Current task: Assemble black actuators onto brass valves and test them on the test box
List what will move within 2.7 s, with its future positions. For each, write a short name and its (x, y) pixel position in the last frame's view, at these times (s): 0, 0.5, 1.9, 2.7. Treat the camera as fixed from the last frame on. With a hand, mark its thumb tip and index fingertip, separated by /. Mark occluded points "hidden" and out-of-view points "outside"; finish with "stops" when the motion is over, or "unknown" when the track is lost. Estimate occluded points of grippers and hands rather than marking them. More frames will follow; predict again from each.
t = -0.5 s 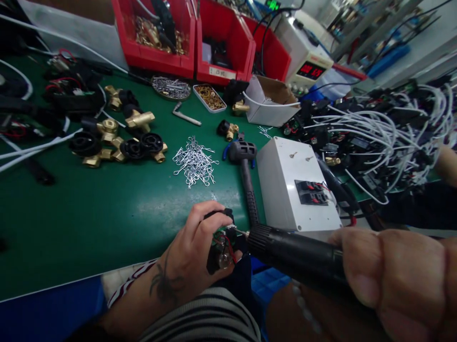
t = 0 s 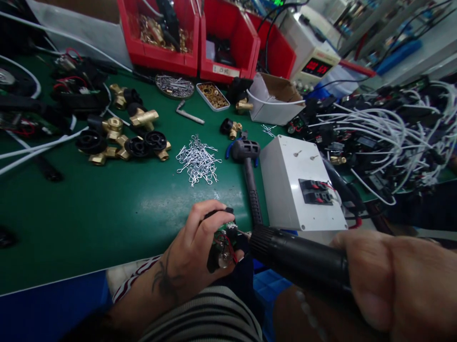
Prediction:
black actuator with brass valve and white cable: (224, 245) (215, 238) (223, 239) (227, 242)
black electric screwdriver: hidden (369, 241) (368, 171) (315, 124)
left hand: (234, 247)/(231, 217) (236, 253)/(223, 216) (238, 243)/(225, 221) (237, 243)/(226, 227)

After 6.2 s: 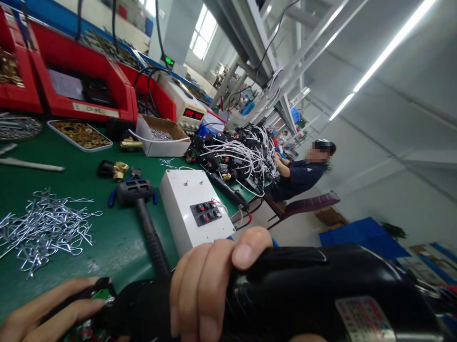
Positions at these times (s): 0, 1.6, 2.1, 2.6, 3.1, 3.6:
black actuator with brass valve and white cable: hidden (81, 337) (83, 335) (4, 331) (13, 316) outside
black electric screwdriver: hidden hidden hidden (269, 197) (224, 192) (224, 192)

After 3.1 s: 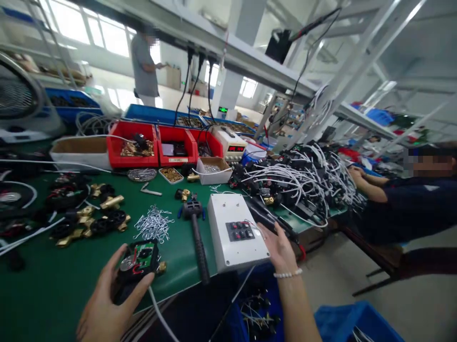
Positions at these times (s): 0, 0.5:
black actuator with brass valve and white cable: (138, 265) (102, 272)
left hand: (147, 269)/(123, 249) (65, 269)/(79, 262)
right hand: (270, 223)/(259, 222) (243, 196)/(237, 196)

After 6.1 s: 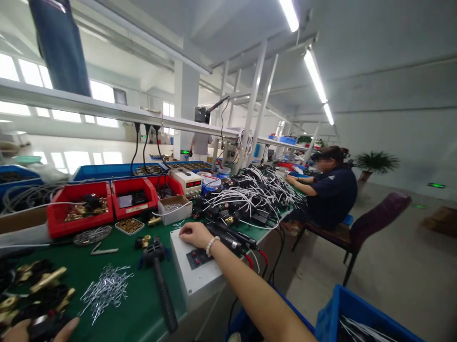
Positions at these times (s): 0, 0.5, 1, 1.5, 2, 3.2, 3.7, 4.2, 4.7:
black actuator with brass valve and white cable: hidden hidden (109, 304) (118, 302) (118, 305) outside (112, 312) (116, 316) (118, 313)
right hand: (180, 237)/(179, 237) (180, 236)/(178, 236) (175, 236)/(177, 235) (174, 237)/(176, 235) (174, 237)/(175, 236) (170, 232)/(177, 234) stops

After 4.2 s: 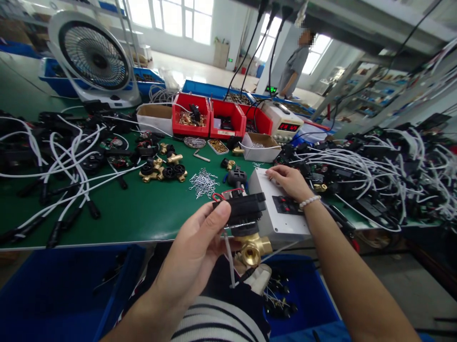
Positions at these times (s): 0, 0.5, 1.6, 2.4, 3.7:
black actuator with brass valve and white cable: (241, 216) (241, 214) (245, 216) (240, 214) (230, 210)
left hand: (230, 201)/(239, 202) (227, 200)/(236, 201) (230, 201)/(239, 200) (225, 199)/(229, 196) (205, 190)/(232, 191)
right hand: (267, 171)/(267, 176) (267, 171)/(267, 175) (269, 169)/(270, 179) (265, 176)/(268, 176) (291, 195)/(288, 193)

